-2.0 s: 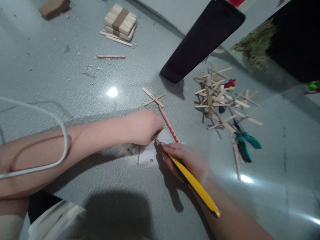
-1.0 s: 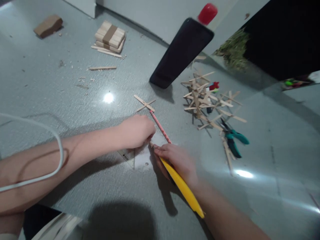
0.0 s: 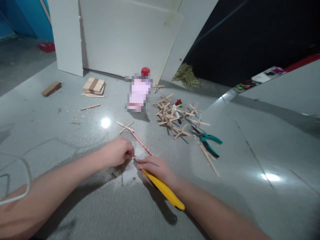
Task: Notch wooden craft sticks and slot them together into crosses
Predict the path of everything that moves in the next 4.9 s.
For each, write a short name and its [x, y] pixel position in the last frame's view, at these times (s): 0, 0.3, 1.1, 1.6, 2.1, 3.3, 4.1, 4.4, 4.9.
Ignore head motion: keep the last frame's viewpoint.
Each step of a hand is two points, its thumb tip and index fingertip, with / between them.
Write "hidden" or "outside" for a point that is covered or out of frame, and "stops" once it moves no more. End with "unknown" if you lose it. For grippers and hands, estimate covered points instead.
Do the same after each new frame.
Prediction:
yellow utility knife: [158, 183] [157, 183] [165, 205] [170, 179] [175, 177] [180, 174] [159, 166] [169, 167] [156, 171]
wooden craft stick: [135, 158] [133, 158] [138, 162] [139, 162] [144, 164] [141, 155] [140, 155] stops
left hand: [127, 155]/[130, 160] [127, 155]/[130, 160] [128, 157]/[132, 161] [131, 158]/[133, 161] [136, 169]/[135, 169] [135, 154]/[136, 157] [133, 153]/[135, 157] stops
right hand: [141, 170]/[134, 166] [141, 170]/[134, 167] [146, 188]/[140, 185] [151, 169]/[148, 167] [156, 162]/[155, 161] [156, 163]/[157, 159] [160, 165]/[153, 152] [172, 169]/[163, 148] [161, 182]/[148, 167]

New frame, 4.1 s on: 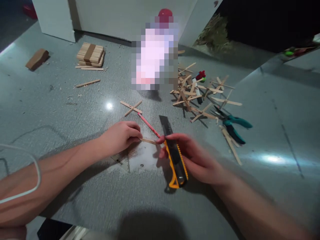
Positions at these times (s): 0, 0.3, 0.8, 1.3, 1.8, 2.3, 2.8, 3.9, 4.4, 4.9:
yellow utility knife: [174, 155] [188, 158] [168, 160] [165, 157] [167, 162] [167, 160] [168, 154] [176, 170] [183, 179] [187, 185]
wooden craft stick: [147, 141] [146, 142] [147, 143] [148, 144] [148, 144] [148, 144] [147, 142] [164, 154] [169, 169] [167, 176]
left hand: [139, 139]/[142, 142] [138, 139]/[139, 142] [138, 137]/[140, 142] [138, 137]/[141, 143] [138, 138]/[140, 142] [137, 137]/[140, 143] [138, 137]/[140, 142] [142, 157]/[153, 156] [146, 177]/[151, 174] [144, 179]/[142, 186]
right hand: [174, 154]/[166, 139] [191, 160]/[180, 134] [174, 171]/[158, 155] [170, 168]/[154, 154] [170, 170]/[153, 159] [178, 168]/[155, 154] [177, 166]/[154, 152] [174, 171]/[173, 166] [183, 178]/[179, 169] [187, 184]/[182, 178]

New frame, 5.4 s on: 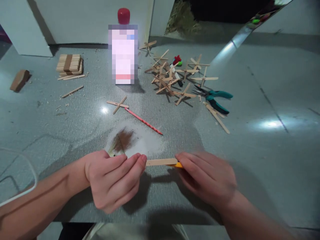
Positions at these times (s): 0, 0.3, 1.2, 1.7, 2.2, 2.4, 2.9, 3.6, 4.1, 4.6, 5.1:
yellow utility knife: [179, 165] [179, 162] [183, 156] [180, 162] [176, 161] [178, 163] [165, 154] stops
wooden craft stick: [158, 162] [158, 160] [161, 161] [162, 160] [152, 148] [149, 144] [145, 143] stops
left hand: [138, 175]/[131, 180] [144, 176]/[135, 178] [132, 172]/[134, 182] [136, 178]/[136, 179] unknown
right hand: [178, 164]/[172, 160] [179, 160]/[173, 160] [178, 154]/[176, 156] [176, 159]/[174, 160] [176, 161]/[171, 158] [178, 164]/[169, 155] [168, 159]/[160, 150] [161, 156]/[154, 147] [161, 157]/[154, 147] [164, 160]/[153, 149] [166, 159]/[154, 149]

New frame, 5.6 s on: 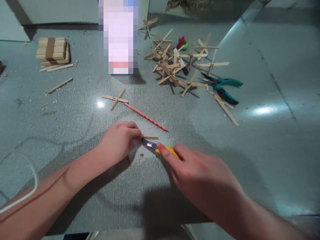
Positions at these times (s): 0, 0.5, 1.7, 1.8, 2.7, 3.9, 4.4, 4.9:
yellow utility knife: [170, 151] [170, 147] [165, 144] [166, 144] [169, 150] [181, 156] [185, 160] [209, 131]
wooden craft stick: [149, 138] [149, 138] [149, 138] [149, 138] [149, 138] [163, 149] [165, 159] [158, 154]
left hand: [139, 137]/[139, 144] [136, 137]/[138, 145] [135, 137]/[139, 145] [136, 138]/[139, 145] [138, 137]/[137, 146] [141, 161]/[146, 164] [142, 172]/[148, 175] [130, 166]/[149, 181]
right hand: [171, 155]/[160, 149] [171, 153]/[160, 148] [169, 149]/[156, 143] [170, 151]/[157, 145] [173, 160]/[157, 146] [180, 148]/[176, 149] [177, 150]/[178, 156] [197, 132]/[196, 130]

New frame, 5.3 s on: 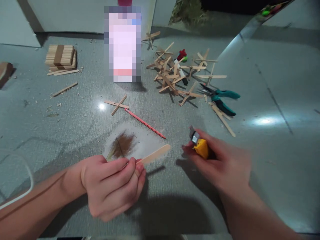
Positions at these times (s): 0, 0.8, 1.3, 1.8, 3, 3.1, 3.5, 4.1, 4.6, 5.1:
yellow utility knife: [201, 146] [177, 155] [158, 152] [158, 153] [151, 149] [160, 149] [150, 147] stops
wooden craft stick: [152, 156] [143, 143] stops
left hand: [136, 167]/[140, 185] [132, 137]/[137, 141] [132, 137]/[135, 145] [131, 139]/[134, 147] [131, 144]/[131, 148] [131, 148]/[129, 150] [128, 153]/[125, 157] stops
right hand: [186, 147]/[185, 130] [175, 159]/[164, 146] [160, 159]/[147, 148] [160, 159]/[148, 147] [167, 155]/[145, 146] [165, 154]/[144, 145] [163, 150]/[143, 144] [167, 151]/[145, 144] stops

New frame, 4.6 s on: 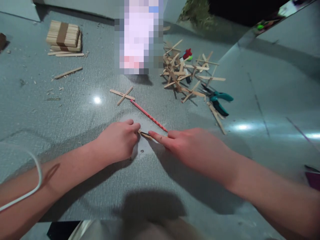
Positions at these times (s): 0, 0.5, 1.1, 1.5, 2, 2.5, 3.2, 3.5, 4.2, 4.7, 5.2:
yellow utility knife: [155, 138] [155, 139] [155, 139] [154, 139] [155, 138] [175, 136] [166, 144] [162, 142] stops
left hand: [131, 143]/[127, 146] [130, 142]/[128, 146] [131, 142]/[129, 146] [131, 142]/[128, 146] [133, 136]/[130, 141] [135, 134]/[129, 140] [135, 128]/[135, 135] [135, 129]/[135, 136] stops
right hand: [172, 142]/[149, 135] [171, 142]/[149, 135] [170, 143]/[148, 134] [170, 144]/[148, 135] [171, 142]/[148, 134] [182, 142]/[160, 131] [165, 147]/[151, 140] [165, 146]/[149, 140] [168, 149]/[149, 138] [169, 151]/[149, 138] [171, 149]/[149, 138]

